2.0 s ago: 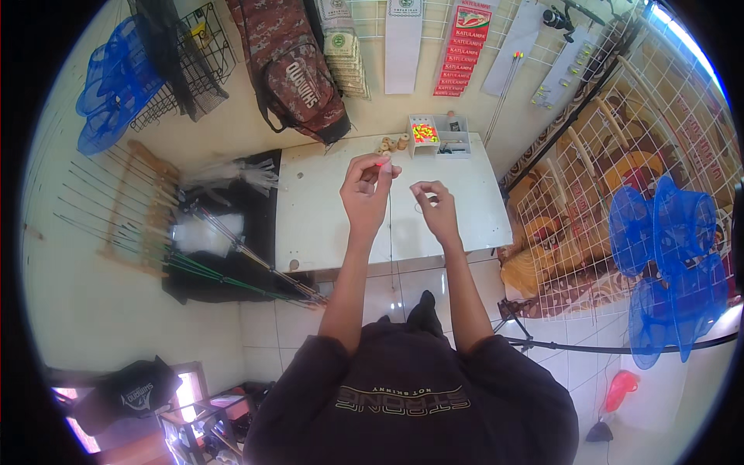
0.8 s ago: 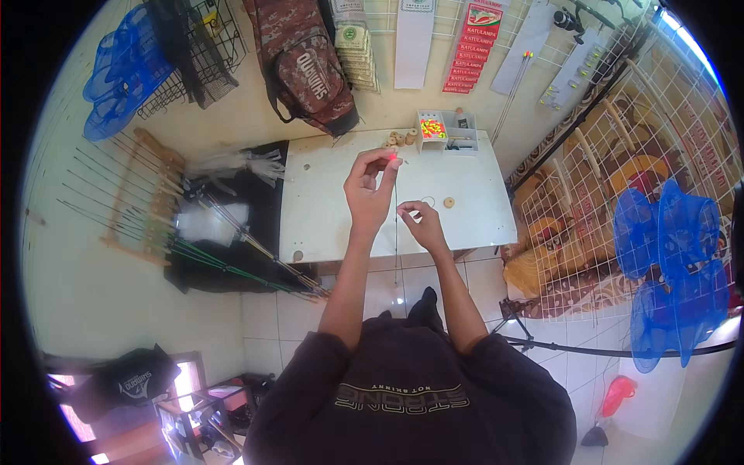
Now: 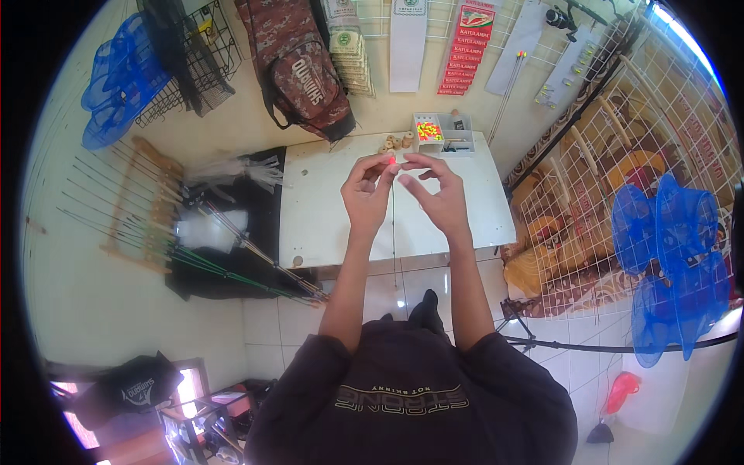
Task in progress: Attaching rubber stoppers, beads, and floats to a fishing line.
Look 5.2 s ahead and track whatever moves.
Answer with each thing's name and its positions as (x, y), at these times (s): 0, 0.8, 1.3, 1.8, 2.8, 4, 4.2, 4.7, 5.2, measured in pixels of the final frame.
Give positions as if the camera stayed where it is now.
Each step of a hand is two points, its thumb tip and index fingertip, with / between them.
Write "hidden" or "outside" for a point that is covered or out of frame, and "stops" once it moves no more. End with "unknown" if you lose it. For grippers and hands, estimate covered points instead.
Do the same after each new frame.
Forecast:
right hand: (407, 177)/(412, 155) (424, 164)/(424, 155) (421, 179)/(409, 171) (409, 184)/(407, 175) (420, 179)/(422, 173) (415, 185)/(417, 177) (412, 181)/(412, 173) (407, 175)/(409, 167) (401, 176)/(404, 168)

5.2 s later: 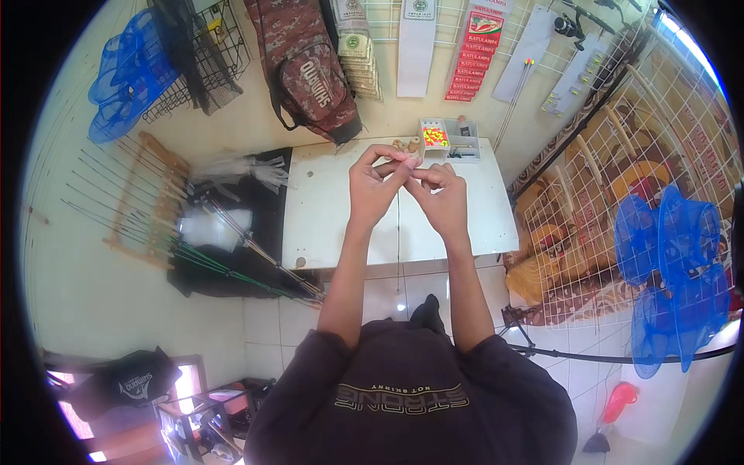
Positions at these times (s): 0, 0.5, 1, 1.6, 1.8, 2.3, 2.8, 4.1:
small red fishing float: (407, 160) (394, 158) (390, 165) (396, 168) (397, 168) (397, 171) (394, 170) hidden
left hand: (408, 163)/(401, 159) (394, 162)/(386, 159) (399, 169)/(390, 165) (405, 170)/(407, 160) (406, 171)/(406, 162) (407, 174)/(408, 165) (405, 171)/(410, 161) (415, 166)/(420, 159)
right hand: (404, 182)/(407, 173) (409, 177)/(413, 173) (413, 174)/(419, 171) (418, 175)/(424, 171) (418, 175)/(424, 174) (419, 175)/(428, 178) (421, 175)/(429, 178) (422, 175)/(425, 167)

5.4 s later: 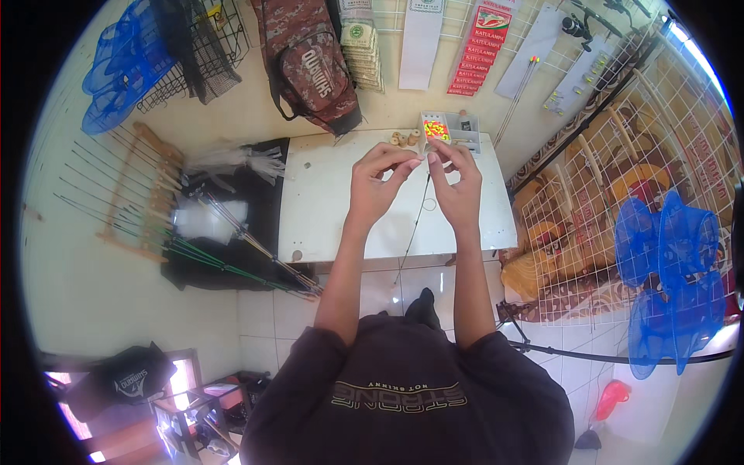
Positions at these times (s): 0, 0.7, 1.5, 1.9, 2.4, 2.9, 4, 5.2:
small red fishing float: hidden hidden hidden (396, 171) (416, 202) hidden hidden (435, 180)
fishing line with black stoppers: (416, 222) (422, 221) (421, 219) (425, 230) (416, 232) (409, 225) (426, 229) (402, 229)
left hand: (415, 166)/(418, 156) (416, 168)/(420, 159) (395, 159)/(389, 149) (409, 166)/(403, 156) (417, 178)/(404, 152) (419, 172)/(412, 157) (440, 191)/(423, 177) (409, 159)/(407, 149)
right hand: (433, 158)/(431, 141) (438, 151)/(437, 144) (460, 148)/(454, 147) (465, 164)/(460, 165) (442, 157)/(439, 157) (429, 155)/(427, 157) (443, 144)/(438, 145) (476, 159)/(465, 159)

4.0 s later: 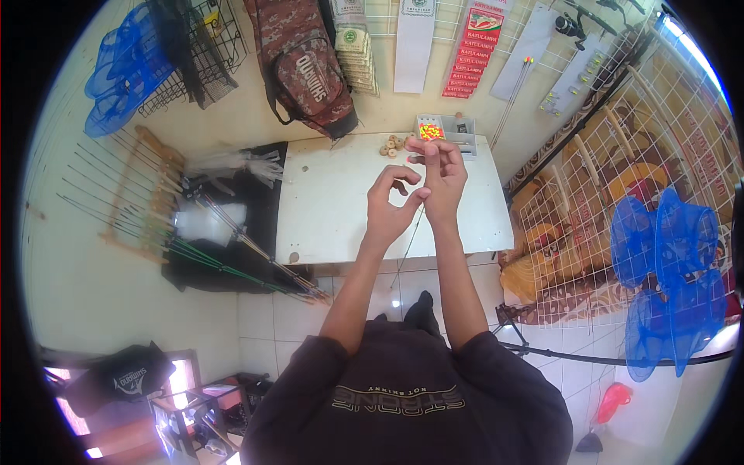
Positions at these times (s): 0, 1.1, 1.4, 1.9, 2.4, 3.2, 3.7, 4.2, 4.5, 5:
small red fishing float: hidden (425, 180) (416, 172) (409, 170) (412, 176) (416, 185) (410, 162) (413, 159) (406, 160) (399, 157)
fishing line with black stoppers: (416, 229) (393, 230) (391, 232) (388, 236) (387, 235) (384, 235) (384, 236) stops
left hand: (430, 191)/(413, 178) (399, 160)/(398, 150) (402, 161)/(403, 152) (408, 161)/(409, 151) (408, 161)/(402, 147) (396, 165)/(394, 156) (390, 165)/(393, 170) (376, 157)/(381, 162) (374, 155)/(378, 160) (393, 156)/(383, 151)
right hand: (432, 145)/(427, 145) (466, 159)/(456, 159) (466, 158)/(456, 160) (440, 163)/(433, 163) (449, 164)/(460, 151) (433, 158)/(432, 156) (421, 156)/(422, 153) (440, 151)/(439, 153) (445, 151)/(444, 153) (433, 156)/(431, 157)

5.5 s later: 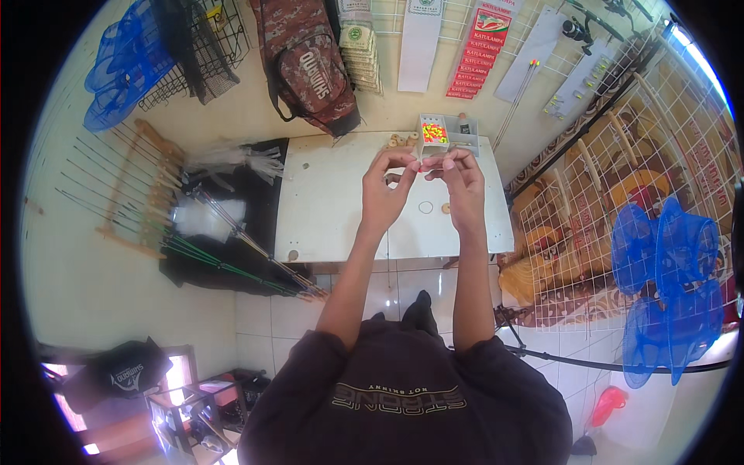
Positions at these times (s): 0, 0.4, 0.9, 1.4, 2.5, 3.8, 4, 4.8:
small red fishing float: (415, 166) (410, 166) (404, 167) (398, 167) hidden hidden hidden (404, 182)
left hand: (418, 166)/(411, 157) (419, 172)/(411, 158) (406, 167)/(393, 152) (402, 167)/(392, 151) (415, 185)/(410, 170) (411, 173)/(412, 171) (410, 171)/(411, 169) (400, 167)/(407, 163)
right hand: (447, 160)/(445, 160) (459, 157)/(455, 156) (432, 172)/(436, 148) (422, 164)/(422, 156) (449, 151)/(446, 141) (432, 172)/(426, 162) (437, 170)/(434, 156) (429, 170)/(429, 161)

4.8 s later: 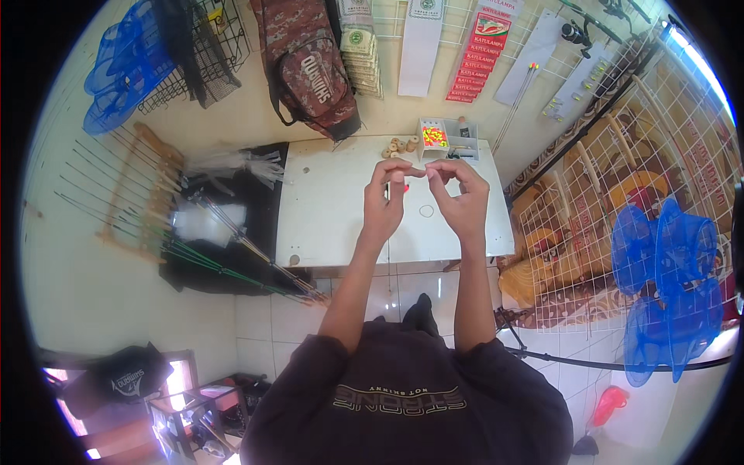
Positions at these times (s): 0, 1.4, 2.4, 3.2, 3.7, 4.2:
small red fishing float: (406, 187) hidden (414, 198) stops
left hand: (401, 172)/(408, 168) (413, 203)/(411, 196) (411, 203)/(411, 197) (414, 204)/(414, 197) (416, 202)/(411, 192) (419, 205)/(414, 183)
right hand: (430, 174)/(431, 166) (423, 196)/(422, 189) (426, 199)/(423, 192) (429, 197)/(427, 190) stops

